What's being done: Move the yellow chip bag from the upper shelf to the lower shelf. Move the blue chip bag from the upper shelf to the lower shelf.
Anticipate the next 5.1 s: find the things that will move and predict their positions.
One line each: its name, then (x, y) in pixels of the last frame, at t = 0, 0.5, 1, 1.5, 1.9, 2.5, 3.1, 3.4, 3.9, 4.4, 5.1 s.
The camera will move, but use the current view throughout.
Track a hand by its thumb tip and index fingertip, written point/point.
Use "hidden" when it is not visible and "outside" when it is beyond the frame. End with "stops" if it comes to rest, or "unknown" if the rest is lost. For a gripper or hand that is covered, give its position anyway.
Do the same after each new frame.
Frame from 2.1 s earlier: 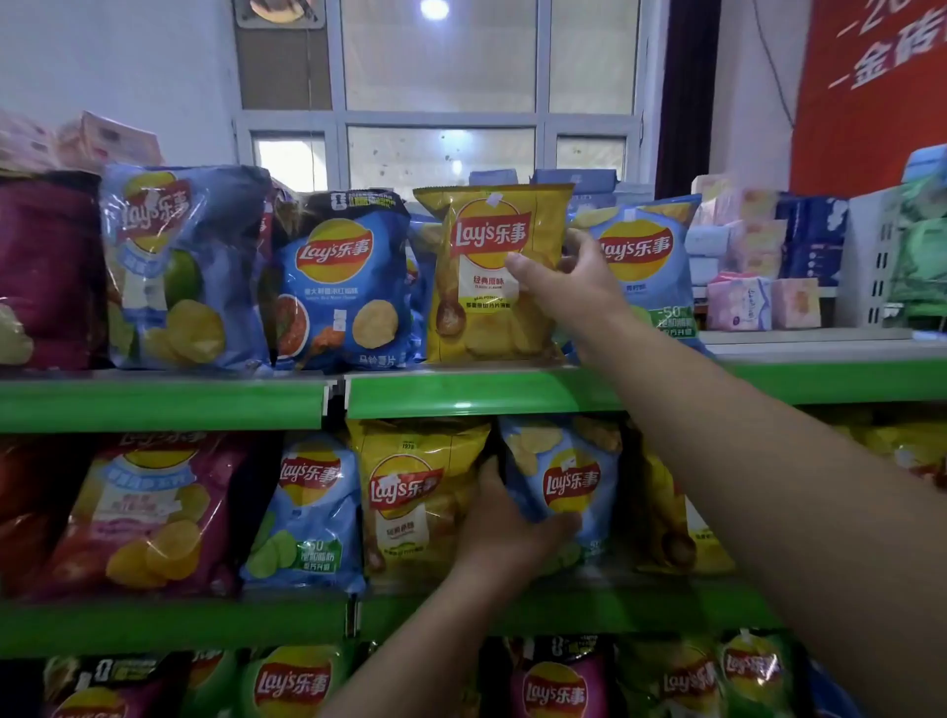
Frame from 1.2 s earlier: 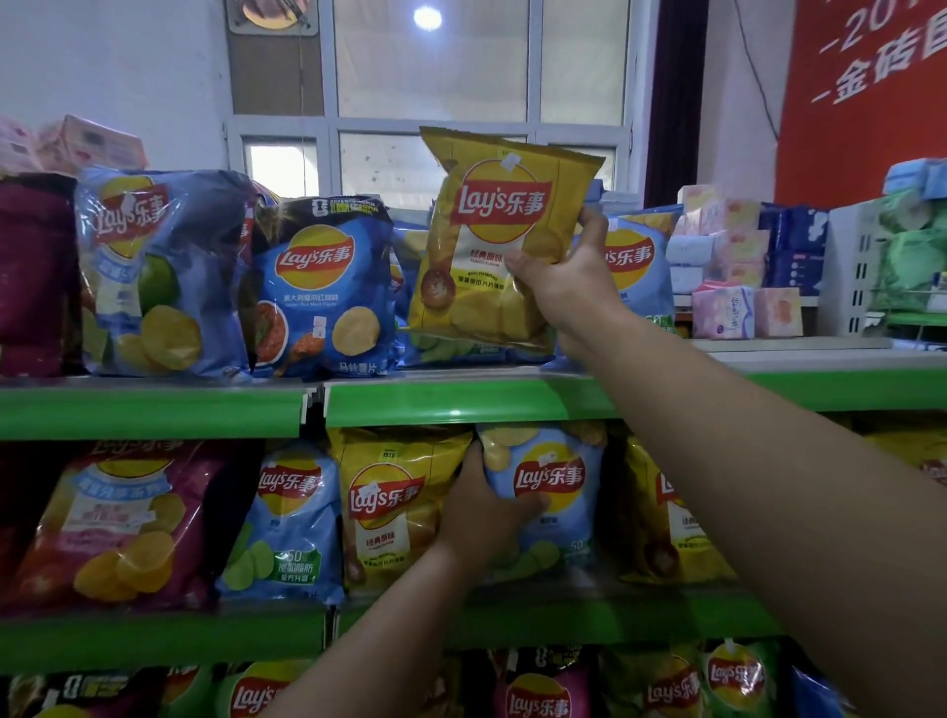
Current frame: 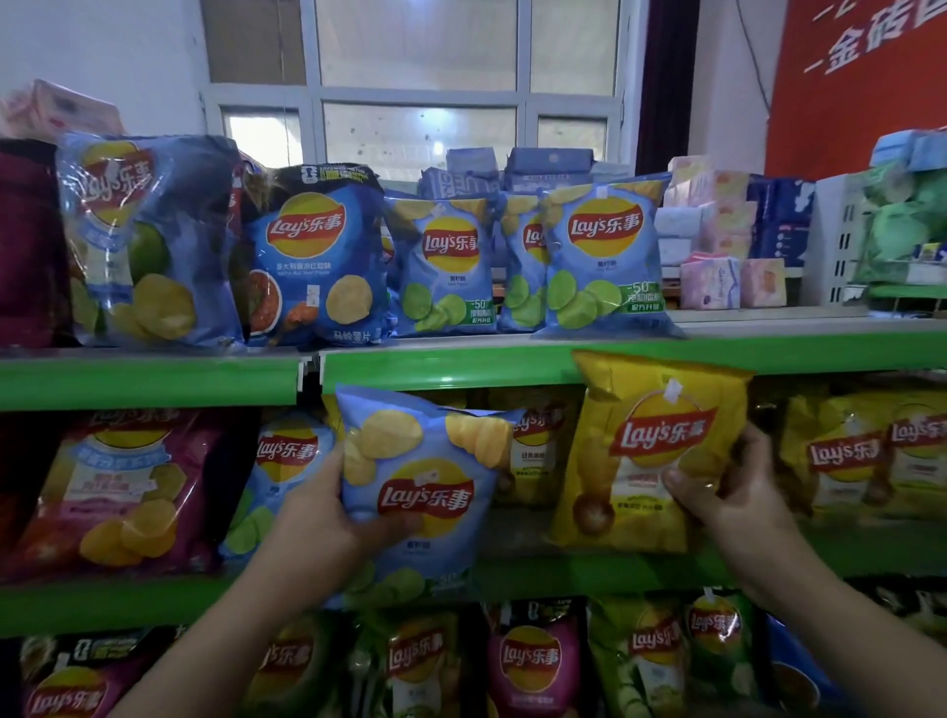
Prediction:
yellow Lay's chip bag: (651, 452) (567, 467) (552, 466) stops
light blue lime Lay's bag: (419, 500) (441, 338) (467, 212) (457, 248) (462, 249) (468, 256) stops
blue Lay's bag with black top: (312, 258) (312, 258) (312, 258) (312, 258) (312, 258) (314, 251) (288, 203) (248, 239) (424, 544) (550, 675) outside
left hand: (421, 525)/(400, 452) (429, 368)/(405, 301) (463, 223)/(430, 170) (465, 292)/(424, 250) (475, 288)/(441, 274) (321, 268)/(255, 249) (315, 242)/(217, 167) (282, 295)/(181, 218) (423, 605)/(386, 534) outside/(515, 675) outside
right hand: (666, 476)/(711, 417) (577, 459)/(614, 412) (562, 464)/(583, 425) (589, 446)/(609, 413) (579, 426)/(592, 412) (495, 426)/(500, 410) (481, 439)/(483, 416) (488, 463)/(492, 441) (569, 572)/(560, 552) outside outside

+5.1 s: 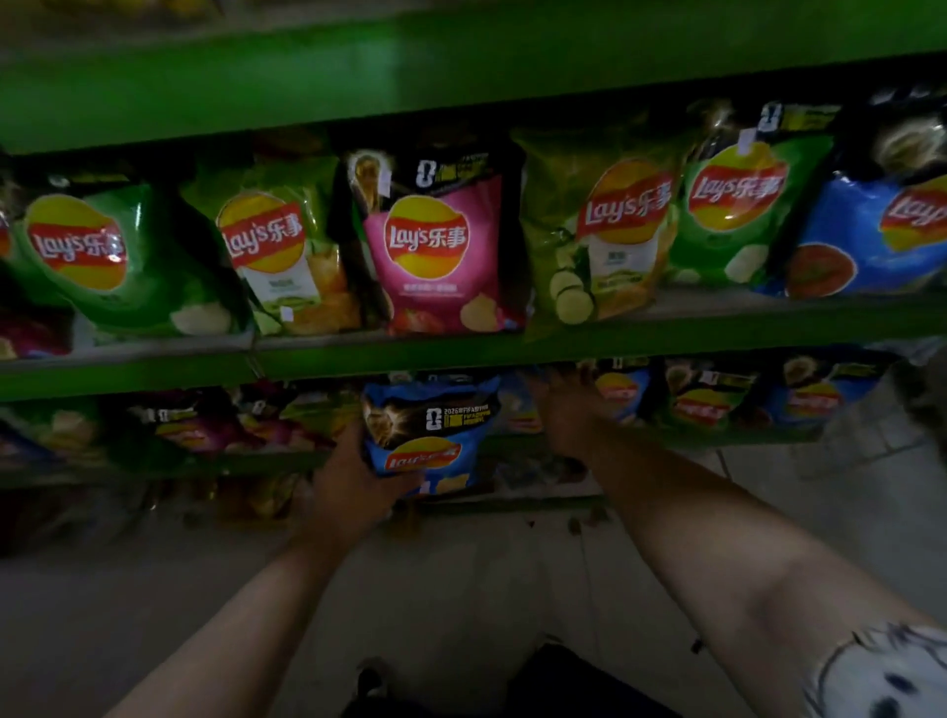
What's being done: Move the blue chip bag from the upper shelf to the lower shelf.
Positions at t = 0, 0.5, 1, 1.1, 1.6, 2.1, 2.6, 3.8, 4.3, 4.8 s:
blue Lay's bag with black top: (428, 440) (406, 445) (503, 406) (519, 400) (534, 397) (523, 400) (513, 404) stops
light blue lime Lay's bag: (518, 403) (504, 407) (553, 470) (561, 479) (565, 462) (497, 408) (107, 142) hidden hidden hidden
left hand: (420, 478)/(392, 421) (409, 474)/(381, 431) (480, 426)/(467, 393) (493, 418)/(477, 381) (496, 402)/(486, 409) (498, 457)/(478, 363) (38, 212)/outside unknown
right hand: (551, 418)/(521, 359) (534, 415)/(522, 390) (603, 492)/(574, 456) (604, 495)/(579, 467) (615, 479)/(590, 434) (492, 405)/(482, 354) outside outside outside (549, 254)/(547, 209)

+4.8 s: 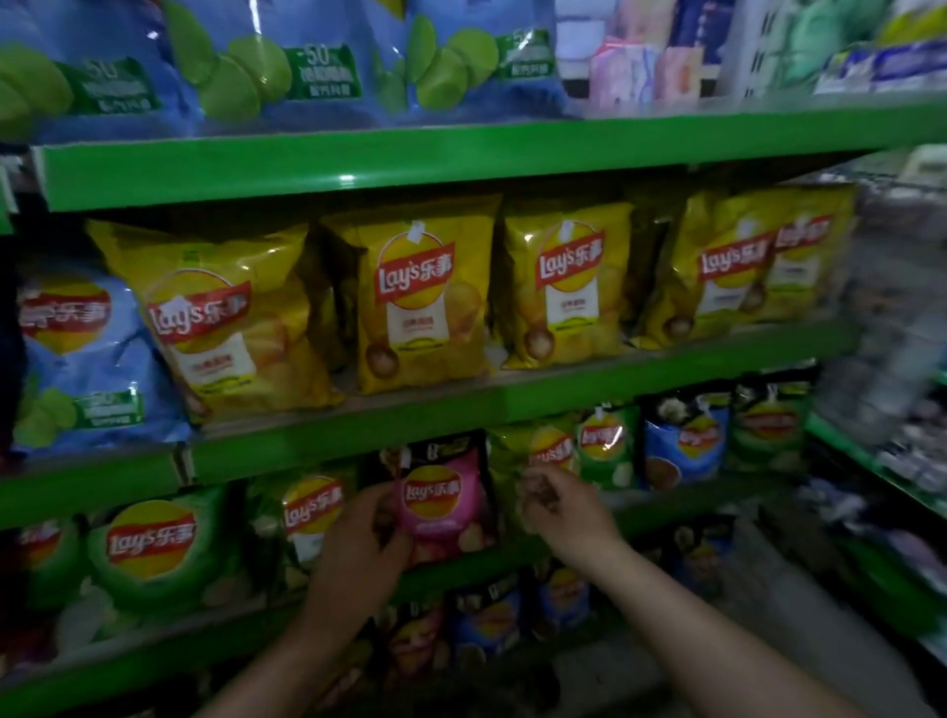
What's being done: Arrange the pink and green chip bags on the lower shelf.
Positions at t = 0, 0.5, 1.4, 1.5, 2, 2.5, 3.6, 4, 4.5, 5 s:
blue Lay's bag with black top: (687, 438) (688, 435) (707, 461) (711, 487) (728, 588) (733, 634) (630, 571) stops
green Lay's bag with black top: (631, 572) (631, 572) (631, 572) (631, 572) (631, 572) (645, 577) (585, 631) (641, 593) (706, 461) (686, 432)
left hand: (403, 530)/(400, 494) (453, 506)/(392, 473) (477, 529)/(443, 523) (502, 559)/(487, 539) (630, 618)/(612, 559) (619, 566)/(615, 534) (572, 625)/(559, 593) (624, 592)/(613, 560) (571, 556)/(541, 516) (451, 532)/(408, 511)
right hand: (525, 496)/(516, 471) (687, 439)/(719, 413) (710, 446)/(730, 423) (711, 468)/(743, 429) (731, 577)/(740, 547) (732, 616)/(748, 593) (630, 560)/(653, 545) (652, 569)/(641, 538) (717, 434)/(721, 415) (693, 407)/(717, 402)

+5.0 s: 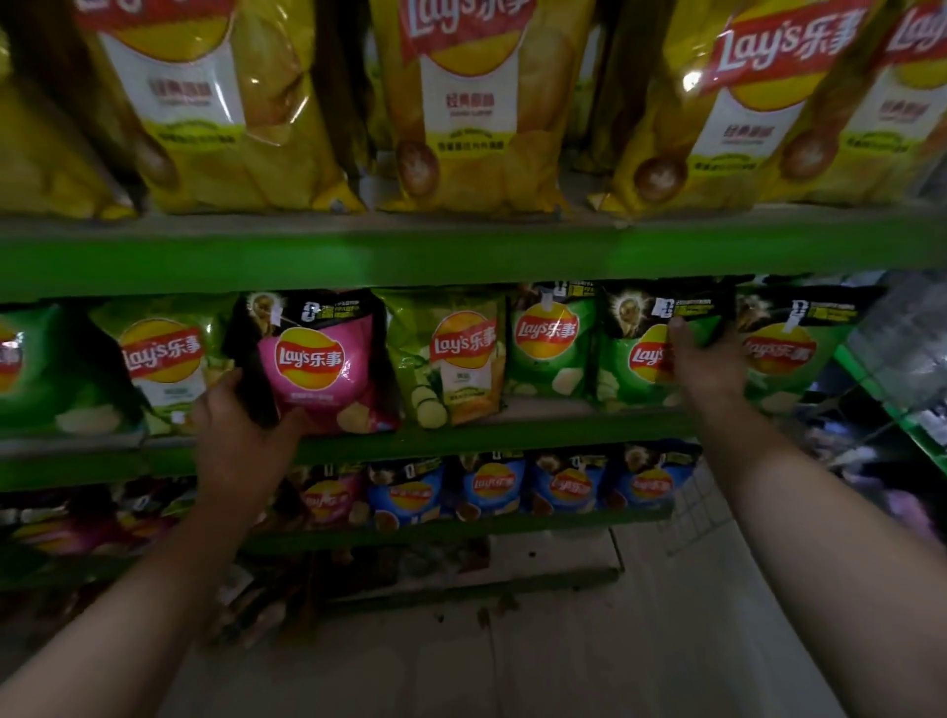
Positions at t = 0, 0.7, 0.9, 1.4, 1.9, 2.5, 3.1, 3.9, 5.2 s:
green Lay's bag with black top: (658, 348) (637, 347) (637, 347) hidden hidden hidden hidden hidden hidden
pink Lay's bag with black top: (315, 363) (319, 367) (300, 372) (95, 467) (1, 574) (58, 578) (168, 558) (245, 500) (247, 501)
light green cucumber Lay's bag: (222, 511) (222, 511) (222, 511) (222, 511) (222, 511) (201, 521) (210, 530) (241, 393) (255, 362)
left hand: (318, 411)/(277, 378) (297, 400)/(265, 365) (261, 401)/(241, 371) (37, 516)/(6, 487) outside outside (112, 588)/(109, 585) (209, 518)/(211, 517) (215, 491)/(205, 484)
right hand: (676, 317)/(715, 316) (332, 366)/(374, 313) (301, 362)/(343, 317) (235, 445)/(214, 423) (211, 533)/(179, 487) (195, 500)/(187, 477) (241, 519)/(217, 492) (258, 381)/(260, 337) (258, 382)/(262, 340)

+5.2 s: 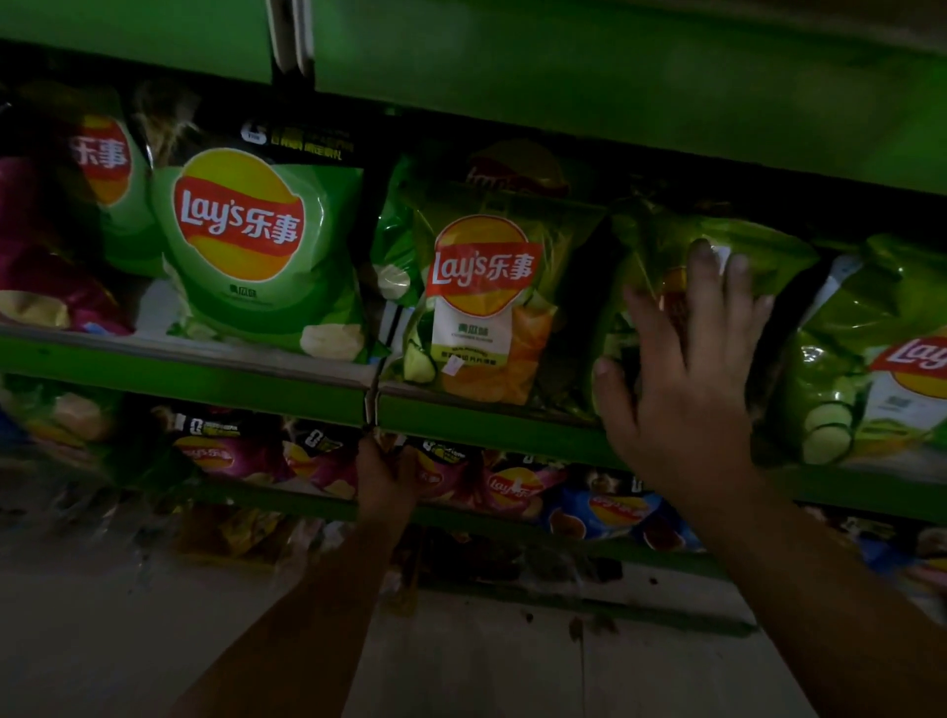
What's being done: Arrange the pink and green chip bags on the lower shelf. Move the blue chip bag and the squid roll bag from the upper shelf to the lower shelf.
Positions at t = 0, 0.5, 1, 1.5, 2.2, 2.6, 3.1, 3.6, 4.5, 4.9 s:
pink Lay's bag with black top: (429, 468) (404, 475) stops
light green cucumber Lay's bag: (695, 318) (630, 312) (630, 312) hidden hidden hidden hidden hidden hidden hidden
pink Lay's bag with black top: (37, 252) (37, 252) (37, 252) (19, 231) (2, 243) outside outside (103, 438) (70, 426) (29, 423)
large green Lay's bag: (67, 422) (67, 422) (67, 422) (67, 422) (45, 430) (41, 452) outside outside outside outside
left hand: (404, 450)/(391, 438) (373, 453)/(347, 436) outside outside outside outside outside outside outside outside
right hand: (609, 344)/(636, 283) (436, 405)/(414, 356) (33, 337)/(70, 258) outside outside outside outside (57, 427)/(133, 406) (74, 430)/(112, 426) outside

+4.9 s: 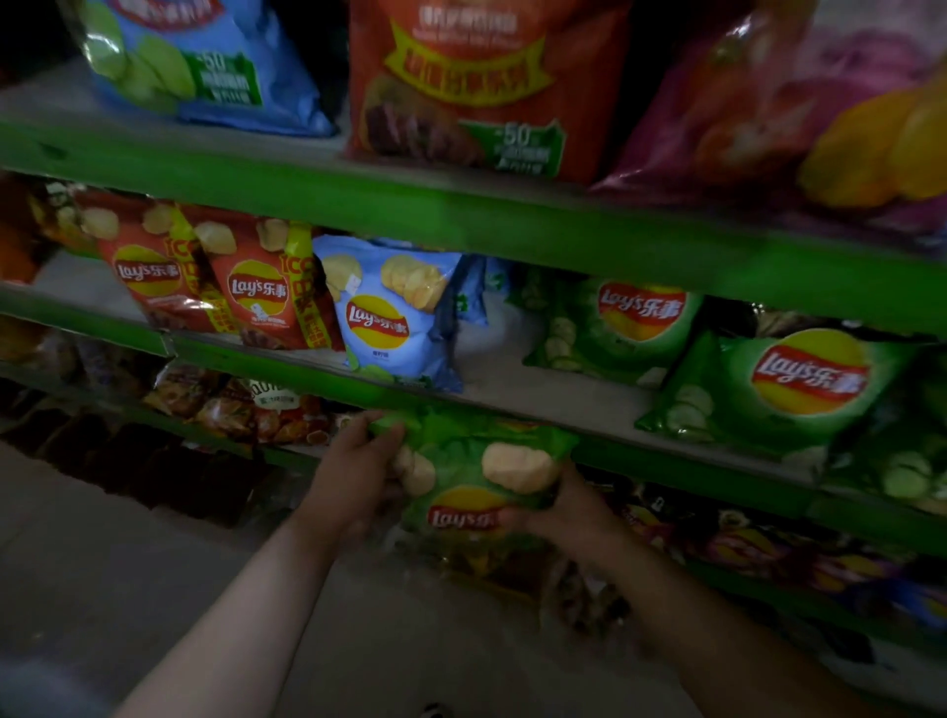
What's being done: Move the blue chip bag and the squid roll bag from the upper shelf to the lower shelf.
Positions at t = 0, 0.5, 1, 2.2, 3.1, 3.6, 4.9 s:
large green Lay's bag: (473, 489) (608, 352) (594, 350) (594, 350) (594, 350) hidden hidden
blue Lay's bag with black top: (378, 443) (378, 443) (378, 443) (352, 455) (181, 390) outside hidden
left hand: (400, 423)/(405, 429) (343, 402)/(349, 409) (338, 438)/(329, 433) (302, 424)/(305, 423) outside/(36, 295) outside unknown
right hand: (493, 516)/(520, 454) (634, 338)/(661, 305) (629, 371)/(693, 352) (410, 434)/(412, 412) (212, 379)/(246, 257) outside unknown

